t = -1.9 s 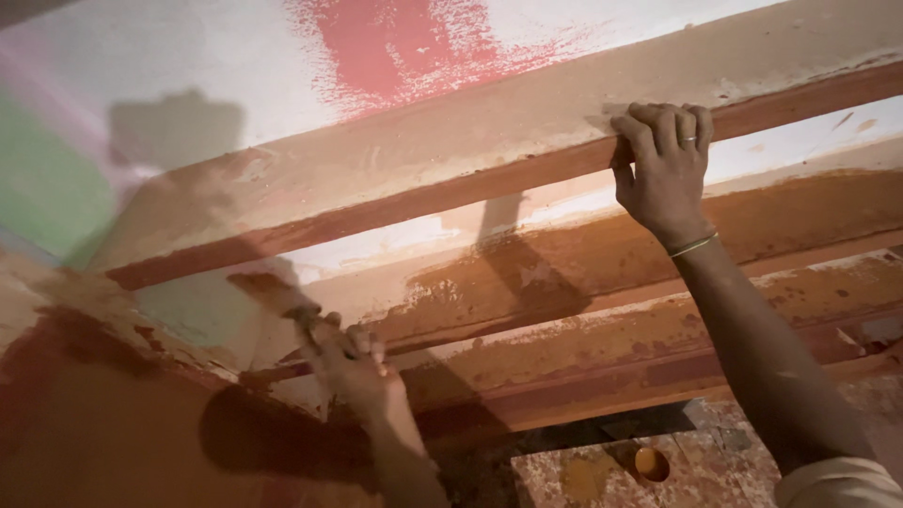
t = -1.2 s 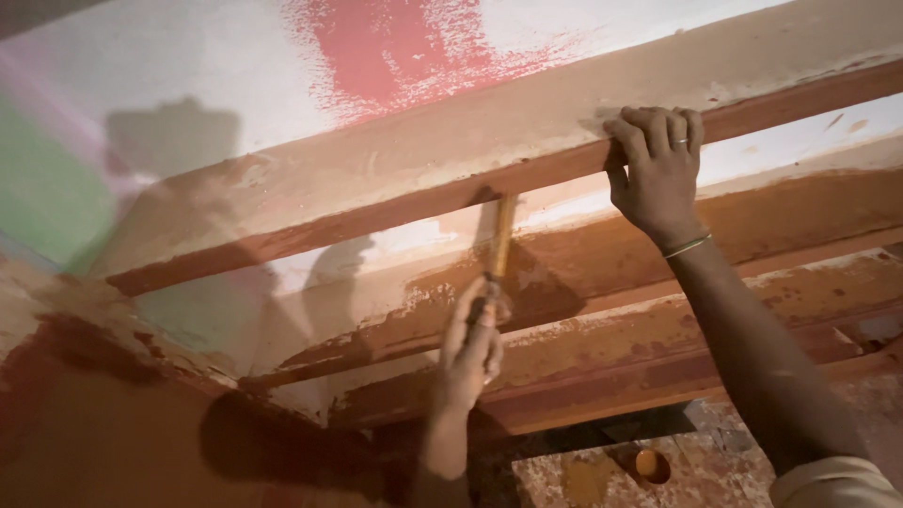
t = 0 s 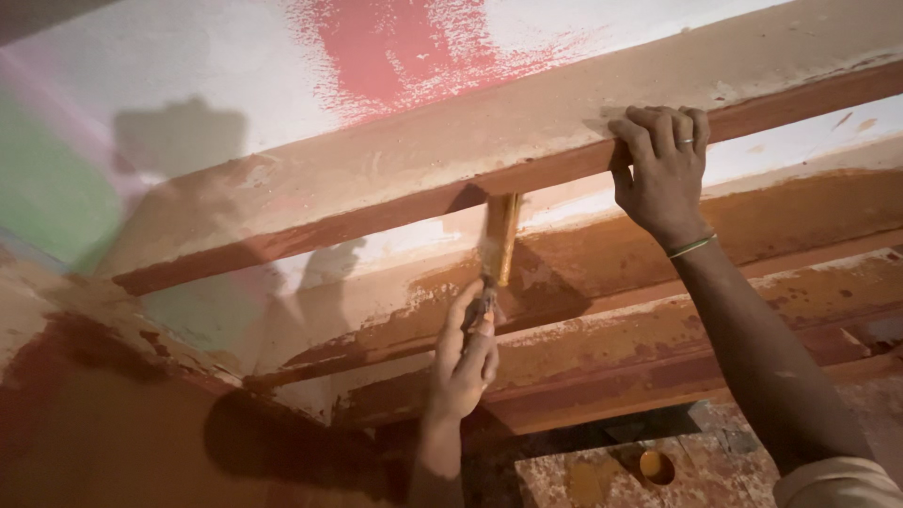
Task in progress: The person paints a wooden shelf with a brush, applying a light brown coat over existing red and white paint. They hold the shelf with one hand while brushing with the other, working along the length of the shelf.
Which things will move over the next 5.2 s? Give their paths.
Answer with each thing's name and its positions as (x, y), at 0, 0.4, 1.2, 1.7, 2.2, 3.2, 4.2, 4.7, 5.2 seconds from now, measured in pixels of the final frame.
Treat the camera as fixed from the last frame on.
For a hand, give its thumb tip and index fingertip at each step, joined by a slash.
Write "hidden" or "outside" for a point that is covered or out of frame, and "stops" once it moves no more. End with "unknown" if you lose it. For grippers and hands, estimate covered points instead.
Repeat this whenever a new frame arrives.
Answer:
wide flat paintbrush: (497, 262) (335, 279) (490, 267) (312, 315) (485, 263) (378, 274) (317, 308) (544, 251) (417, 271)
left hand: (482, 321)/(477, 279) (344, 317)/(344, 293) (478, 322)/(475, 284) (349, 343)/(327, 320) (493, 312)/(486, 277) (407, 323)/(388, 296) (344, 331)/(333, 309) (533, 306)/(528, 266) (433, 318)/(428, 287)

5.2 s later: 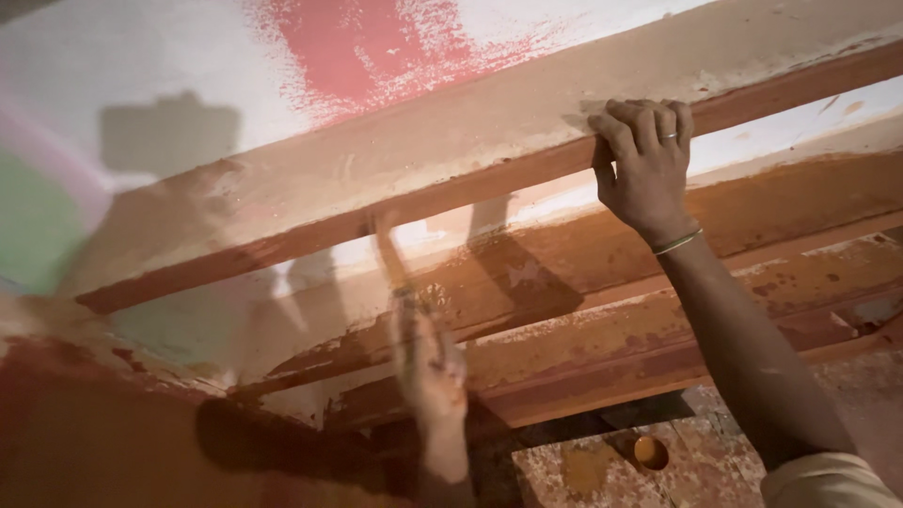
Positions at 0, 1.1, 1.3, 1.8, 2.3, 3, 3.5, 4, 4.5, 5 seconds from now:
wide flat paintbrush: (397, 274) (427, 270) (346, 289) (384, 275) (481, 254) (427, 272) (462, 247) (611, 111) (517, 161) (417, 205)
left hand: (415, 322)/(409, 290) (435, 317)/(437, 286) (366, 335)/(360, 305) (405, 313)/(396, 283) (483, 306)/(483, 272) (445, 318)/(432, 291) (499, 276)/(468, 256) (517, 261)/(474, 203) (517, 257)/(479, 201) (465, 253)/(479, 248)
right hand: (605, 133)/(596, 117) (605, 133)/(598, 116) (602, 132)/(596, 118) (602, 133)/(596, 118) (603, 136)/(598, 120) (587, 162)/(592, 121) (518, 324)/(503, 278) (654, 196)/(652, 149) (564, 247)/(565, 212) (527, 307)/(525, 245)

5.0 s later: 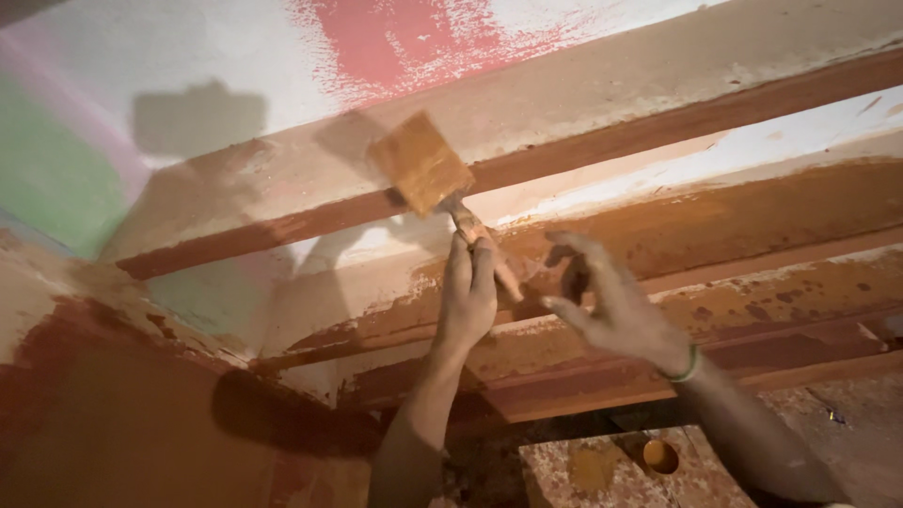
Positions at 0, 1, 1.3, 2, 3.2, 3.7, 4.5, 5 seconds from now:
wide flat paintbrush: (442, 190) (294, 252) (451, 234) (386, 267) (642, 281) (643, 360) (598, 283) (290, 312)
left hand: (486, 241)/(500, 237) (351, 307)/(302, 278) (488, 302)/(450, 261) (412, 344)/(388, 304) (550, 292)/(565, 263) (576, 264)/(604, 228) (528, 297)/(539, 249) (334, 358)/(315, 339)
right hand: (545, 298)/(547, 235) (604, 180)/(621, 114) (603, 179)/(618, 116) (603, 181)/(623, 118) (624, 179)/(636, 123) (623, 183)/(625, 131) (617, 177)/(622, 119) (601, 180)/(621, 120)

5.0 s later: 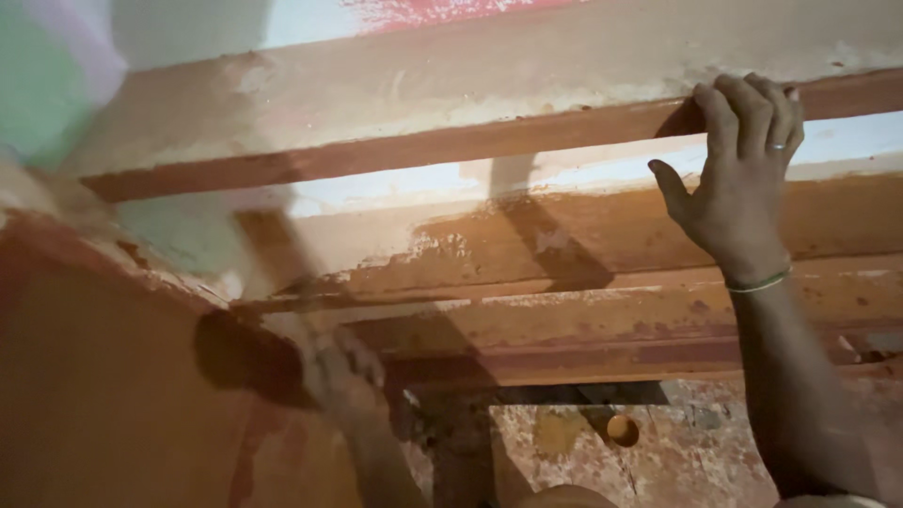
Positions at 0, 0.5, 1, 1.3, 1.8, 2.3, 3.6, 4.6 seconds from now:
wide flat paintbrush: (288, 271) (548, 213) (422, 215) (230, 255) (521, 229) (611, 224) (795, 180) (710, 188)
left hand: (334, 328)/(312, 303) (534, 291)/(520, 249) (427, 294)/(418, 278) (283, 303)/(256, 279) (504, 304)/(499, 260) (599, 306)/(597, 259) (479, 158)/(460, 103) (476, 162)/(458, 111)
right hand: (659, 166)/(707, 100) (660, 162)/(707, 97) (680, 160)/(709, 102) (678, 159)/(709, 101) (674, 159)/(715, 102) (605, 279)/(614, 240) (813, 248)/(800, 222) (732, 241)/(719, 223)

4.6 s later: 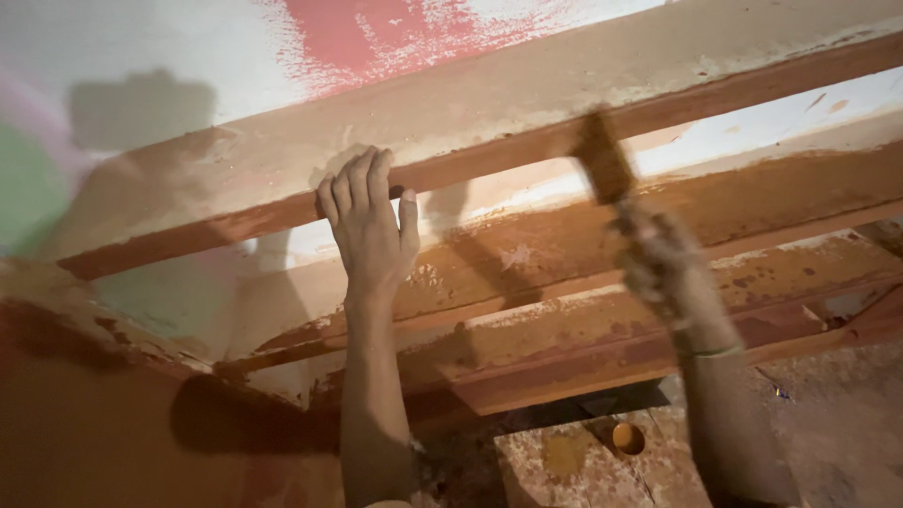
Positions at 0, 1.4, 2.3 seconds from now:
wide flat paintbrush: (614, 186) (790, 173) (729, 183)
left hand: (411, 194)/(386, 153) (427, 203)/(381, 146) (420, 197)/(382, 143)
right hand: (641, 229)/(627, 215) (761, 216)/(755, 191) (701, 227)/(691, 218)

